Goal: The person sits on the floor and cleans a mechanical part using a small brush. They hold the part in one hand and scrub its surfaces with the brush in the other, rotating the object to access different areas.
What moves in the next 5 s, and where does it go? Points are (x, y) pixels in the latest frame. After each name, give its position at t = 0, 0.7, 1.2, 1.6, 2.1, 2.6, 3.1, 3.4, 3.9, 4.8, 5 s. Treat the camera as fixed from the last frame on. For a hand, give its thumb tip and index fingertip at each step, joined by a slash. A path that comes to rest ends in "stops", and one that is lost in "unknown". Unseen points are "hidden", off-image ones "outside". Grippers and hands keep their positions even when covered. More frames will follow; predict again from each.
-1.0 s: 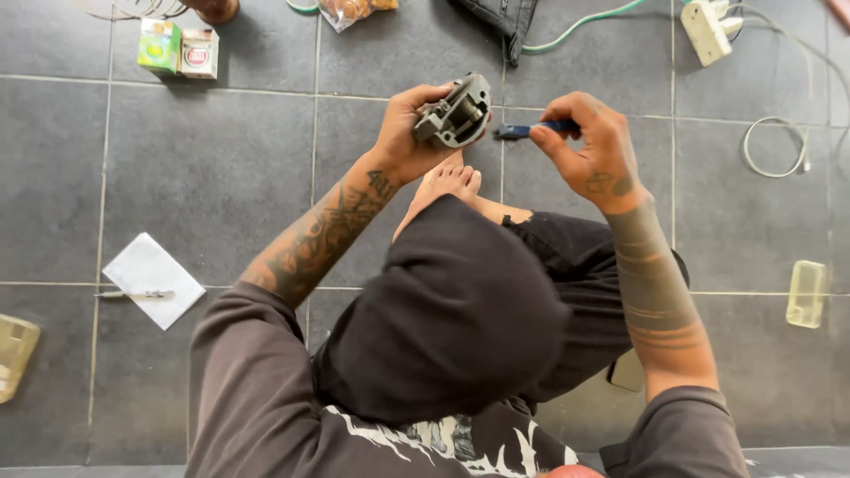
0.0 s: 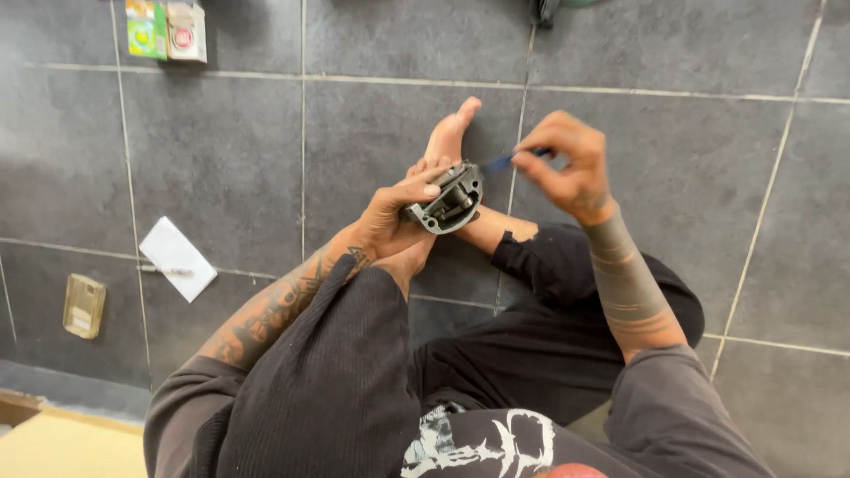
round gray metal mechanical part: (449, 199) (451, 225) (435, 221) (434, 210) (433, 194) (437, 192) (438, 207) (446, 217) (448, 215) (459, 230) (453, 223)
small blue brush: (542, 151) (533, 186) (541, 177) (561, 163) (519, 193) (546, 159) (558, 146) (552, 154) (536, 175) (551, 186) (569, 165)
left hand: (441, 198)/(465, 168) (433, 235)/(464, 164) (431, 230)/(449, 166) (434, 218)/(444, 178) (435, 215)/(444, 157) (441, 206)/(446, 161) (437, 243)/(448, 173) (442, 253)/(452, 190) (443, 248)/(455, 184) (458, 260)/(459, 203) (452, 255)/(446, 197)
right hand: (508, 158)/(517, 153) (498, 196)/(508, 188) (487, 189)/(504, 183) (500, 170)/(523, 174) (474, 210)/(493, 200) (488, 168)/(506, 162) (516, 145)/(529, 149) (501, 154)/(517, 156) (501, 173)/(509, 171) (509, 192)/(513, 192) (508, 183)/(524, 175)

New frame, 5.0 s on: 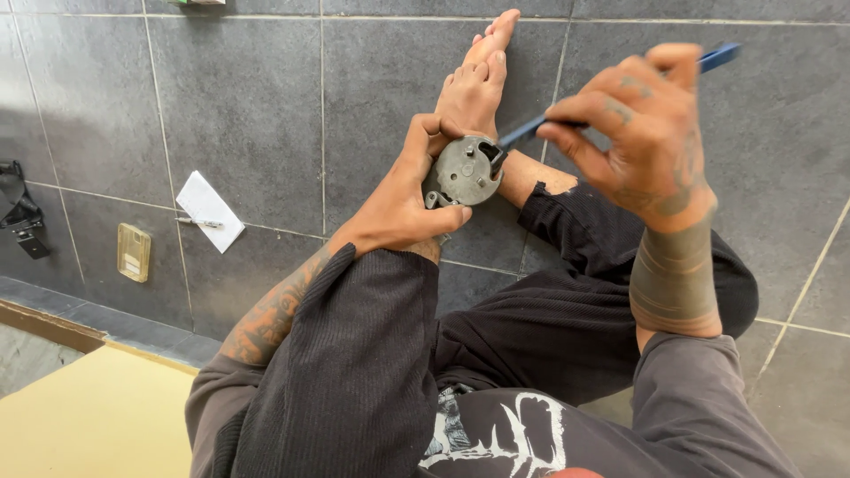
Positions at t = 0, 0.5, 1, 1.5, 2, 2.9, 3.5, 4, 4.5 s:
round gray metal mechanical part: (466, 173) (468, 179) (468, 179) (473, 189) (478, 188) (481, 188) (490, 194) (486, 186) (477, 183)
small blue brush: (611, 101) (578, 132) (562, 166) (555, 169) (553, 168) (572, 140) (582, 138) (594, 122) (572, 166)
left hand: (463, 209)/(459, 142) (463, 218)/(464, 149) (464, 216)/(464, 151) (467, 221)/(474, 158) (470, 221)/(467, 169) (470, 198)/(482, 173) (461, 212)/(496, 165) (503, 203)/(489, 155) (470, 211)/(467, 170)
right hand: (533, 125)/(554, 115) (539, 127)/(546, 129) (547, 149)/(561, 160) (538, 152)/(552, 163) (531, 147)/(534, 154) (520, 149)/(528, 145) (513, 160)/(524, 151) (518, 149)/(535, 139) (548, 146)/(551, 157)

